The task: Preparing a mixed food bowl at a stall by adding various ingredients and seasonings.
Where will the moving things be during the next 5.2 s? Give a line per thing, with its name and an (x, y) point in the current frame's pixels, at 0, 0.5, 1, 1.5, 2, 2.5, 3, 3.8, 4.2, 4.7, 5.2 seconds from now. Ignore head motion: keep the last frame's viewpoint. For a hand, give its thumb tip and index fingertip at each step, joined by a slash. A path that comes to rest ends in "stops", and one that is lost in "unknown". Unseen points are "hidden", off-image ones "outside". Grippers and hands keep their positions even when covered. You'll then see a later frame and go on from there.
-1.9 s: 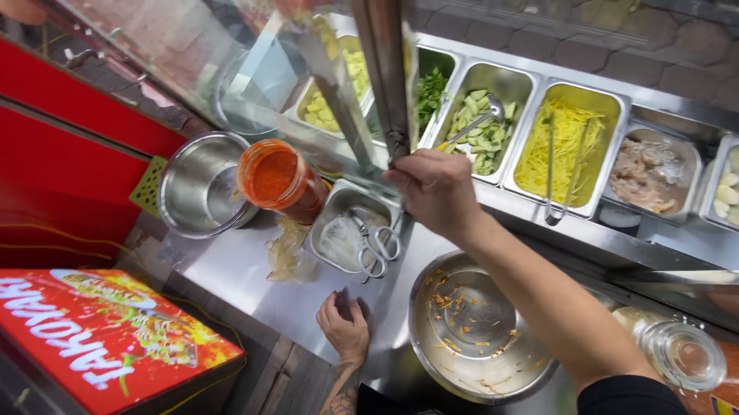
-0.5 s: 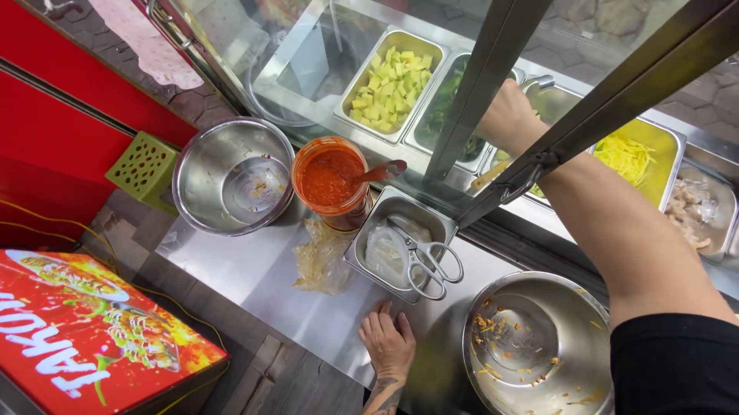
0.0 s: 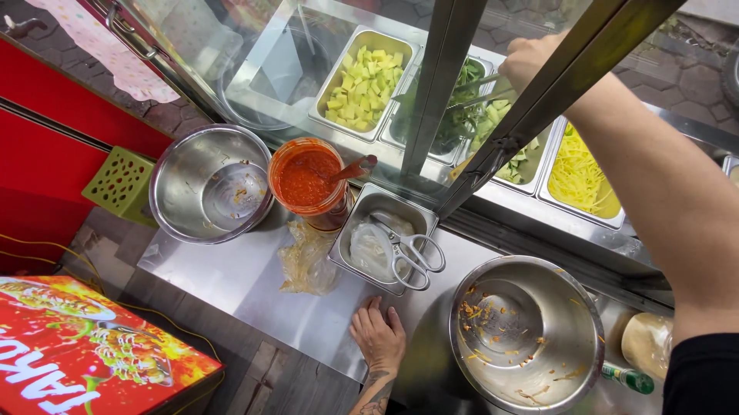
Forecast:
metal tongs: (491, 89) (488, 94) (538, 70) (572, 86) (619, 93) (622, 69) outside outside outside outside (642, 351)
bunch of green herbs: (453, 110) (448, 110) (453, 97) (446, 83) (477, 80) (461, 59) (564, 53) (523, 340) (521, 345) (508, 328) (501, 334)
herb stems: hidden hidden hidden hidden hidden hidden hidden hidden hidden (528, 307) (476, 340)
metal-framed glass door: (548, 98) (548, 98) (548, 98) (548, 98) (531, 87) (436, 100) (520, 173) stops
left hand: (390, 310)/(377, 299) (392, 309)/(378, 298) (392, 309)/(379, 298) (393, 313)/(380, 302) (554, 138)/(495, 128) (465, 123)/(466, 134) (553, 169)/(522, 152) (531, 354)/(531, 333) (569, 318)/(557, 310) (538, 317)/(532, 302) (495, 347)/(491, 339)
right hand: (529, 91)/(518, 73) (505, 95)/(500, 86) (562, 72)/(553, 55) (586, 102)/(556, 78) (636, 113)/(618, 82) (649, 93)/(643, 66) outside outside outside outside (633, 396)/(671, 385)

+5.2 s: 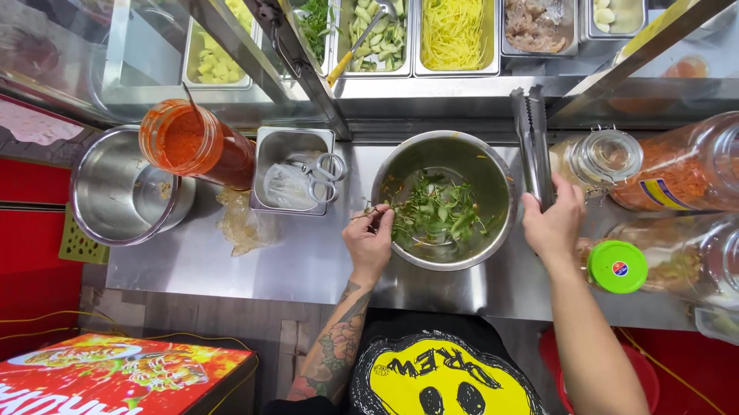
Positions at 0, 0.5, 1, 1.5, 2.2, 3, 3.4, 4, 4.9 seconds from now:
metal tongs: (535, 159) (507, 127) stops
grey-handled scissors: (316, 175) (316, 175) (378, 220) (451, 274) (447, 249) (442, 236) (439, 234) outside (619, 411)
bunch of green herbs: (432, 207) (443, 205) (455, 197) (442, 195) (434, 178) (439, 181) (464, 207) stops
herb stems: (372, 212) (358, 225) (375, 203) (394, 180) (406, 158) (419, 164) (424, 173) (649, 393) hidden
left hand: (389, 210)/(385, 206) (374, 220)/(370, 216) (379, 220)/(376, 222) (414, 178)/(410, 173) (414, 156)/(412, 151) (425, 162)/(420, 160) (427, 174)/(426, 171) (657, 407)/(650, 399) (489, 324)/(485, 311)
right hand: (526, 197)/(554, 173) (518, 155)/(532, 135) (329, 182)/(327, 181) (471, 305)/(427, 294) (450, 289)/(439, 281) (461, 246)/(437, 260) (473, 247)/(439, 268) outside outside

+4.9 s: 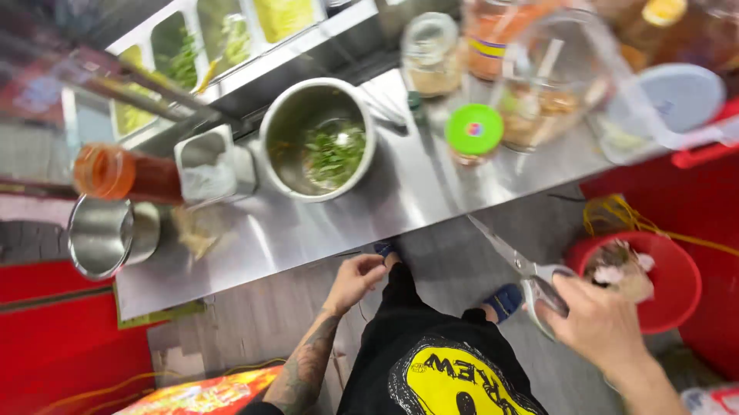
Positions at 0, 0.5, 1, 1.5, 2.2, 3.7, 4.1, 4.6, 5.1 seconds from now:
grey-handled scissors: (525, 271) (352, 181) (343, 182) (351, 193) (334, 179) (311, 178) (339, 187) (345, 198) (233, 203)
steel mixing bowl: (318, 138) (318, 138) (318, 138) (318, 138) (318, 138) (318, 138) (318, 138) (318, 138) (298, 217)
left hand: (386, 272)/(386, 261) (270, 303)/(274, 291) (277, 283)/(284, 277) (264, 298)/(267, 286) (266, 295)/(267, 284) (265, 293)/(267, 284) (262, 295)/(262, 285) (259, 294)/(259, 286) (239, 300)/(235, 291)
right hand: (520, 305)/(548, 285) (322, 224)/(328, 200) (316, 226)/(316, 192) (326, 220)/(325, 203) (304, 206)/(304, 191) (282, 220)/(280, 197) (308, 211)/(310, 199) (312, 228)/(298, 209) (196, 257)/(202, 222)

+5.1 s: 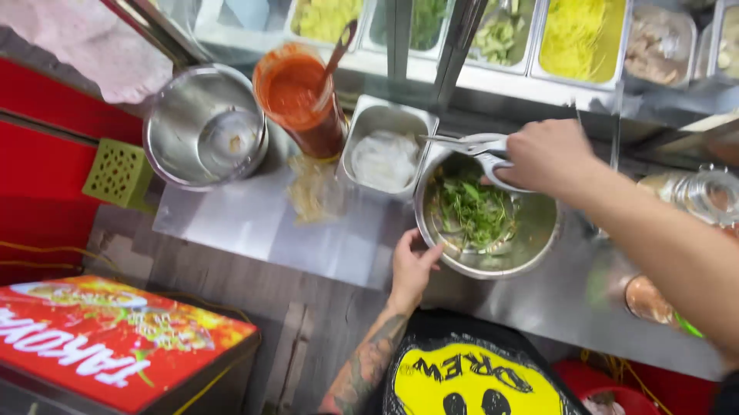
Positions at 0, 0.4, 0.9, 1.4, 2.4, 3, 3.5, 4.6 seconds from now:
metal tongs: (605, 150) (605, 150) (638, 110) (609, 26) (702, 122) (659, 126) (637, 33) (692, 85)
grey-handled scissors: (476, 148) (415, 150) stops
steel mixing bowl: (487, 207) (488, 216) (499, 198) (545, 195) (536, 192) (537, 190) (539, 185) (530, 198)
clump of shredded yellow mango: hidden hidden hidden hidden (602, 63) (508, 201) stops
clump of shredded yellow mango: hidden hidden hidden hidden hidden hidden (585, 9) (624, 39)
left hand: (441, 239)/(429, 222) (443, 249)/(435, 227) (453, 224)/(442, 210) (462, 230)/(448, 217) (476, 205)/(472, 196) (478, 207)/(475, 198) (476, 204)/(473, 195) (465, 203)/(464, 195)
right hand: (490, 183)/(533, 165) (432, 132)/(427, 112) (629, 155)/(662, 131) (617, 47)/(619, 41) (709, 169)/(714, 151) (688, 160)/(704, 146) (652, 61)/(657, 56) (709, 128)/(723, 109)

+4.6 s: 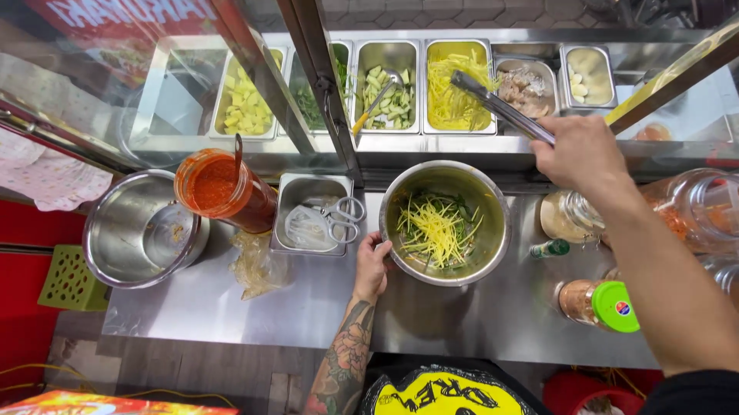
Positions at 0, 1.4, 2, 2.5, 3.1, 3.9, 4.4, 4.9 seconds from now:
metal tongs: (512, 113) (466, 96) (523, 144) (504, 250) (457, 88) (441, 98) stops
clear jar of fried shallots: (714, 288) (714, 288) (714, 288) (714, 288) (714, 288) outside (592, 365) (457, 378)
clump of shredded yellow mango: (464, 85) (435, 217) (435, 217) hidden hidden hidden hidden hidden
clump of shredded yellow mango: hidden hidden (472, 105) (461, 223) (450, 227) stops
left hand: (389, 239)/(388, 232) (386, 236)/(383, 229) (394, 238)/(391, 232) (393, 245)/(391, 237) (400, 246)/(400, 237) (507, 325)/(513, 323) (477, 384)/(473, 313) outside/(388, 336)
right hand: (533, 143)/(540, 126) (481, 110)/(486, 102) (534, 171)/(542, 154) (512, 263)/(516, 249) (469, 114)/(480, 99) outside outside (582, 403)/(572, 402)

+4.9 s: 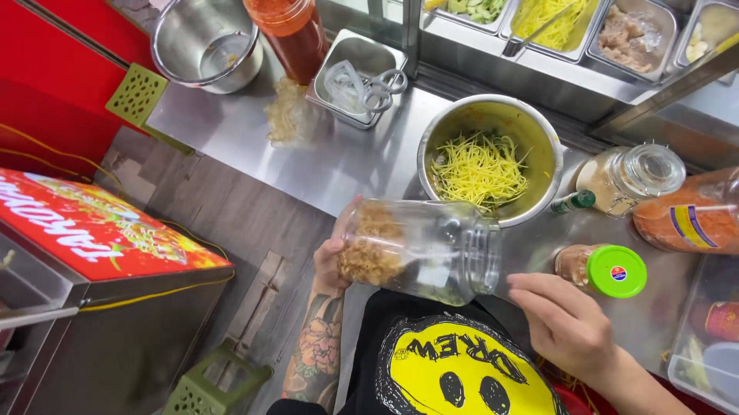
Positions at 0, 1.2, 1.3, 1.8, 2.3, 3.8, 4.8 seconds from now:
clear jar of fried shallots: (416, 249) (425, 206) (412, 200) (375, 177) (389, 177) (445, 194) outside
small metal spoon: hidden (403, 213) (395, 206) (432, 177) (458, 172) (496, 201) hidden
left hand: (346, 244)/(370, 196) (358, 177)/(384, 154) (344, 172)/(368, 152) (307, 163)/(329, 146) (314, 158)/(335, 142) (358, 174)/(382, 164) (627, 316)/(662, 258)
right hand: (519, 293)/(509, 280) (411, 228)/(409, 225) (416, 224)/(413, 220) (462, 186)/(456, 181) (477, 183)/(470, 177) (543, 230)/(534, 207) outside

